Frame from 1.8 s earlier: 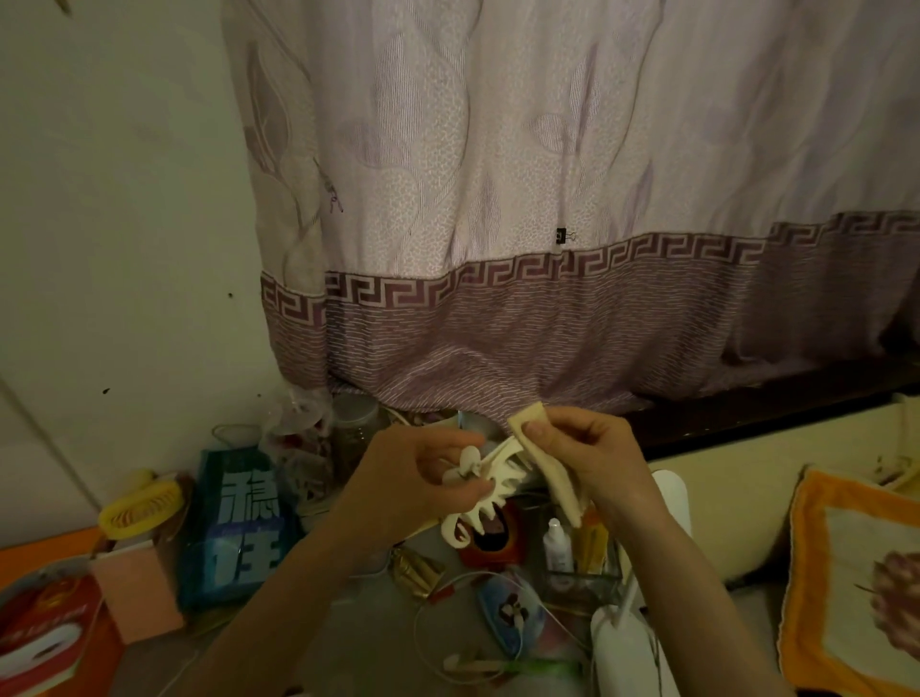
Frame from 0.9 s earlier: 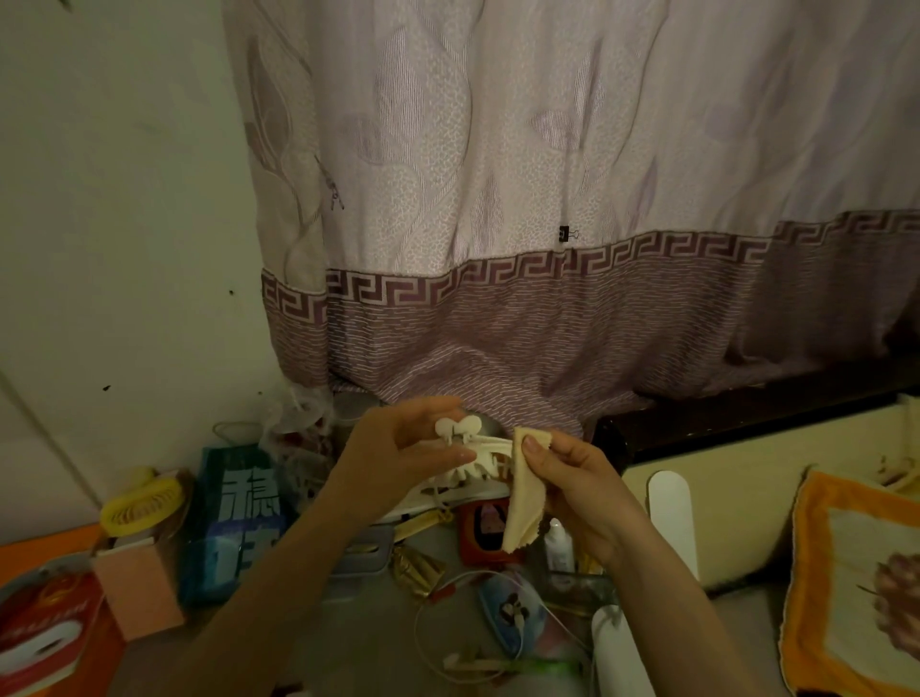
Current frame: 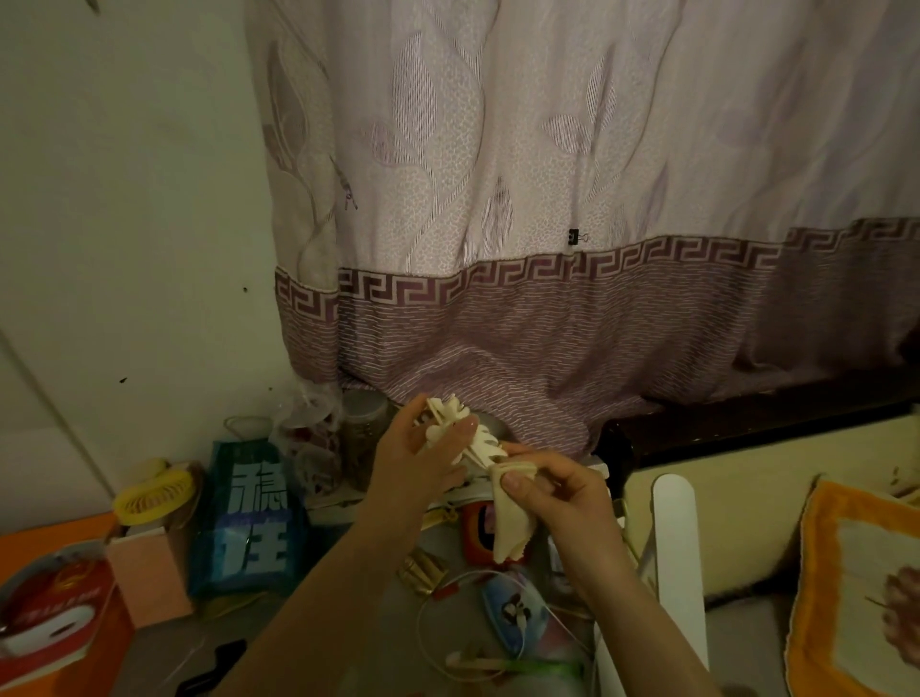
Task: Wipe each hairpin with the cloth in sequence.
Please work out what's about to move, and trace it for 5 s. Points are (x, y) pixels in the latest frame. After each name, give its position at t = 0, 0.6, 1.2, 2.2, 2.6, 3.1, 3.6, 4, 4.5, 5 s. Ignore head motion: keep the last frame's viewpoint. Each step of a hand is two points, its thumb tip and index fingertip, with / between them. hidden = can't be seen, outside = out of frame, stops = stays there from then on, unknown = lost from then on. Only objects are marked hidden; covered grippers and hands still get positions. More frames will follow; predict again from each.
cream claw hair clip: (464, 433) (477, 459) (500, 513) (481, 488) (484, 493) (488, 496) (494, 537) (495, 538) (480, 526) (473, 543)
folded beige cloth: (512, 509) (526, 508) (528, 495) (525, 514) (515, 517) (526, 517) (535, 515) (548, 519) (514, 555) (509, 591)
left hand: (480, 424)/(446, 399) (477, 463)/(469, 409) (496, 516)/(505, 447) (486, 492)/(476, 431) (482, 498)/(488, 436) (478, 495)/(486, 449) (489, 527)/(510, 475) (484, 532)/(505, 479) (468, 524)/(479, 473) (462, 542)/(464, 489)
right hand: (504, 476)/(498, 463) (504, 464)/(500, 448) (512, 448)/(519, 432) (510, 475)/(539, 493) (501, 480)/(490, 479) (519, 477)/(507, 491) (521, 475)/(514, 476) (538, 478)/(527, 483) (493, 511)/(489, 524) (491, 552)/(485, 554)

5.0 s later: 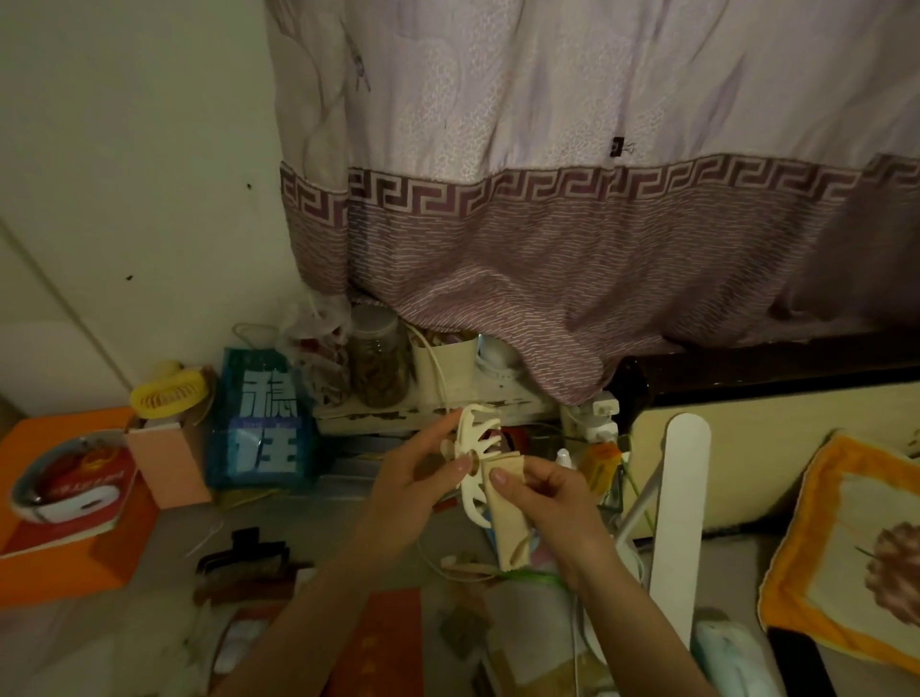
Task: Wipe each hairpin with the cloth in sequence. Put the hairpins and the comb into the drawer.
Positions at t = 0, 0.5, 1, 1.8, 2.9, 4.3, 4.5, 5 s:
cream claw hair clip: (476, 463) (382, 542) (256, 606) (167, 645) stops
folded beige cloth: (507, 510) (427, 585) (287, 644) (182, 686) (205, 685) outside outside outside
left hand: (465, 461)/(470, 410) (366, 545)/(363, 502) (222, 606)/(228, 572) (131, 630)/(141, 605) (126, 636)/(121, 626) outside outside outside
right hand: (493, 473)/(487, 474) (401, 550)/(397, 551) (262, 610)/(257, 616) (176, 640)/(175, 641) (197, 642)/(205, 635) outside outside outside

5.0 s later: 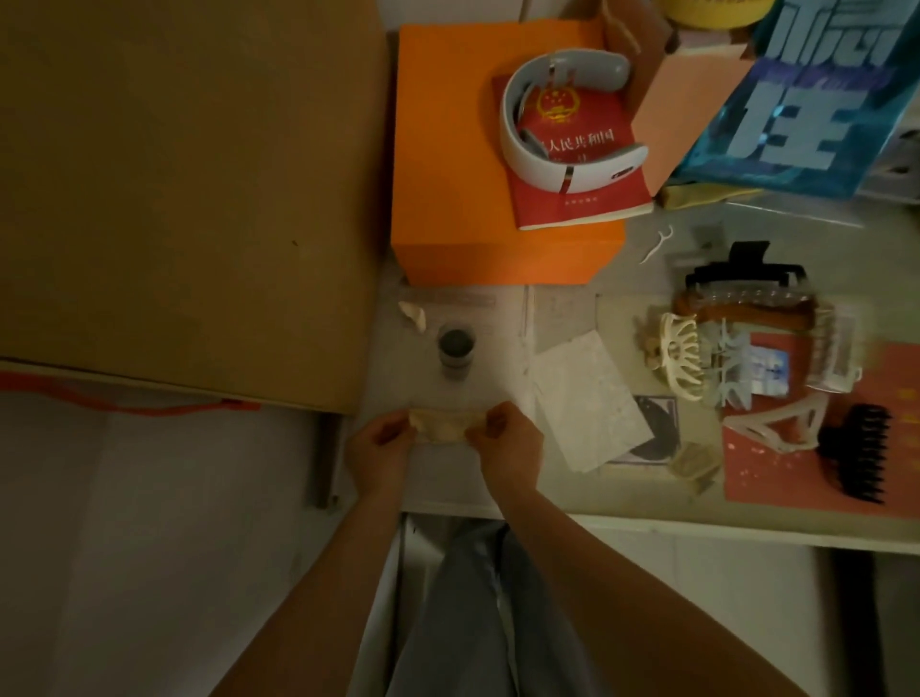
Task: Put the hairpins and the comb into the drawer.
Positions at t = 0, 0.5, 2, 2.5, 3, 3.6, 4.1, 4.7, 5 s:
grey desk drawer: hidden hidden (465, 500) (465, 500) (465, 500) (464, 497) (456, 518) (458, 551) (453, 575)
left hand: (413, 427)/(408, 416) (420, 427)/(414, 416) (475, 564)/(450, 529) (449, 505)/(427, 475) (446, 491)/(426, 469) (443, 484)/(441, 478) (440, 508)/(446, 522) (437, 538)/(374, 511) (431, 545)/(336, 529)
right hand: (470, 429)/(482, 428) (469, 426)/(487, 422) (524, 594)/(523, 540) (494, 540)/(498, 497) (483, 516)/(485, 481) (498, 518)/(503, 482) (509, 554)/(544, 525) (510, 542)/(541, 514) (516, 564)/(538, 541)

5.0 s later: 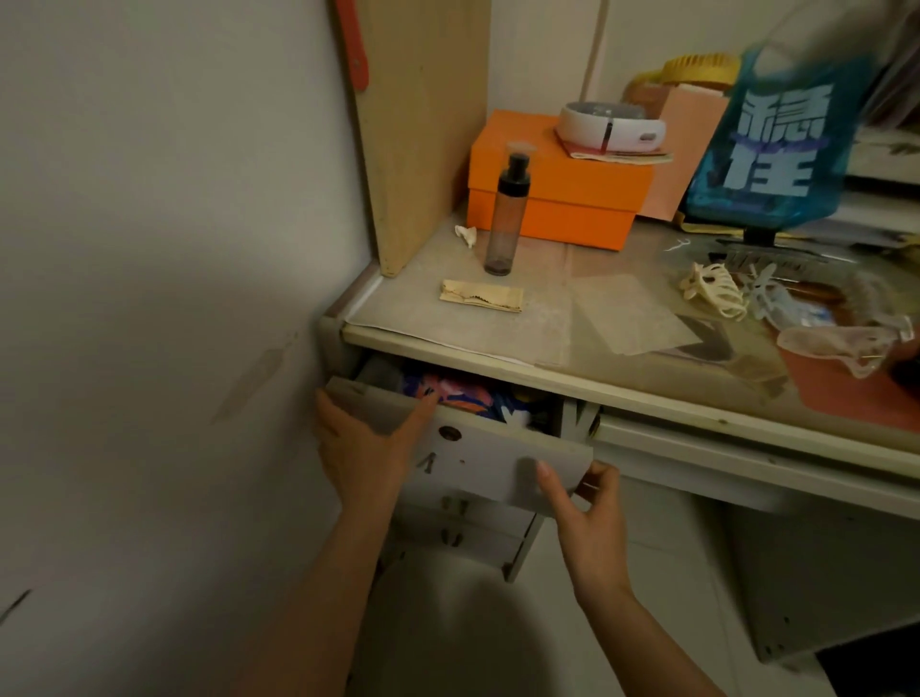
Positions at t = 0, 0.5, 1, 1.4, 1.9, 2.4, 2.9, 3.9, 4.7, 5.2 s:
grey desk drawer: (453, 450) (433, 522) (432, 536) (444, 488) stops
small clear box of hairpins: (805, 315) (805, 315) (805, 315) (805, 315) (805, 315) (805, 315) (805, 315) (805, 315) (868, 269) (780, 293)
left hand: (435, 399)/(321, 384) (406, 469)/(294, 445) (416, 484)/(288, 458) (449, 447)/(381, 365) (541, 442)/(518, 361) (709, 337)/(679, 264) (870, 276)/(798, 264) (825, 301)/(753, 293) (891, 233)/(814, 237) (784, 303)/(719, 280)
right hand: (537, 469)/(567, 455) (563, 523)/(564, 543) (564, 533)/(572, 564) (568, 519)/(586, 479) (610, 453)/(609, 433) (797, 399)/(824, 308) outside (815, 348)/(809, 303) (881, 320)/(861, 266) (794, 327)/(762, 268)

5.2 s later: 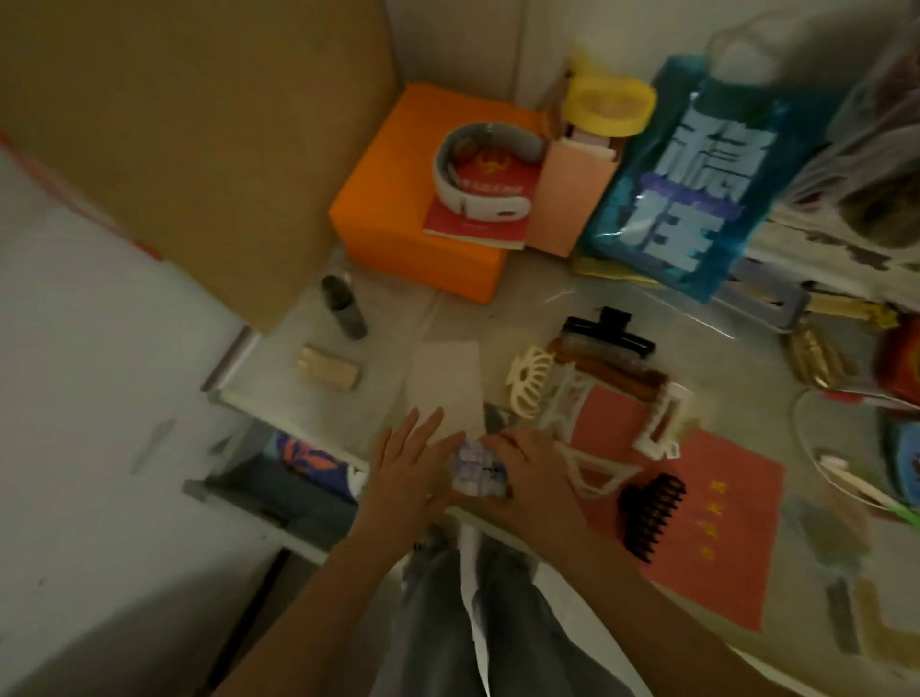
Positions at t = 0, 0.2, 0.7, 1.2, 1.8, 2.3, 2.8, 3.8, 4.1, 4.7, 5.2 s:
small clear box of hairpins: (479, 469) (392, 493) (306, 503) (312, 490) (299, 500) (299, 490) stops
brown wooden comb: (611, 371) (611, 371) (611, 371) (611, 371) (611, 371) (611, 371) (611, 371) (611, 371) (592, 362) (586, 359) (581, 365)
black rectangular claw clip: (609, 332) (609, 332) (609, 332) (609, 332) (609, 332) (609, 332) (609, 332) (606, 331) (622, 327) (641, 323) (641, 323)
left hand: (462, 488)/(455, 435) (379, 504)/(366, 465) (256, 516)/(248, 508) (284, 517)/(246, 487) (270, 528)/(213, 510) (248, 534)/(220, 505) (347, 475)/(350, 454) (575, 356)/(548, 344) (575, 349)/(545, 337) (578, 331)/(556, 330) (570, 343)/(550, 336)
right hand: (474, 497)/(481, 441) (388, 518)/(399, 471) (309, 550)/(310, 491) (314, 512)/(315, 464) (306, 516)/(300, 477) (268, 513)/(270, 468) (437, 515)/(442, 453) (626, 356)/(651, 318) (642, 364)/(654, 333) (616, 390)/(619, 359) (596, 401)/(614, 373)

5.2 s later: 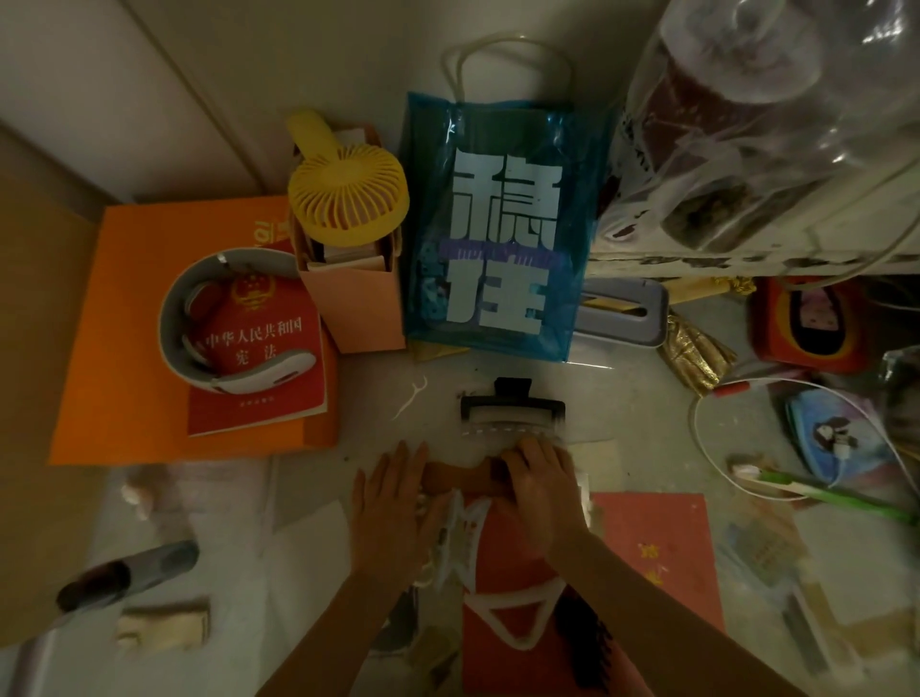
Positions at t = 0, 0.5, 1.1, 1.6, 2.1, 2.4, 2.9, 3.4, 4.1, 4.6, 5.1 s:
brown wooden comb: (467, 479) (475, 492) (325, 696) outside outside outside outside outside stops
left hand: (439, 481)/(422, 457) (427, 476)/(439, 464) outside outside outside outside outside outside outside outside outside
right hand: (499, 507)/(506, 467) (497, 513)/(505, 469) (372, 688)/(358, 633) outside outside outside outside outside outside outside outside

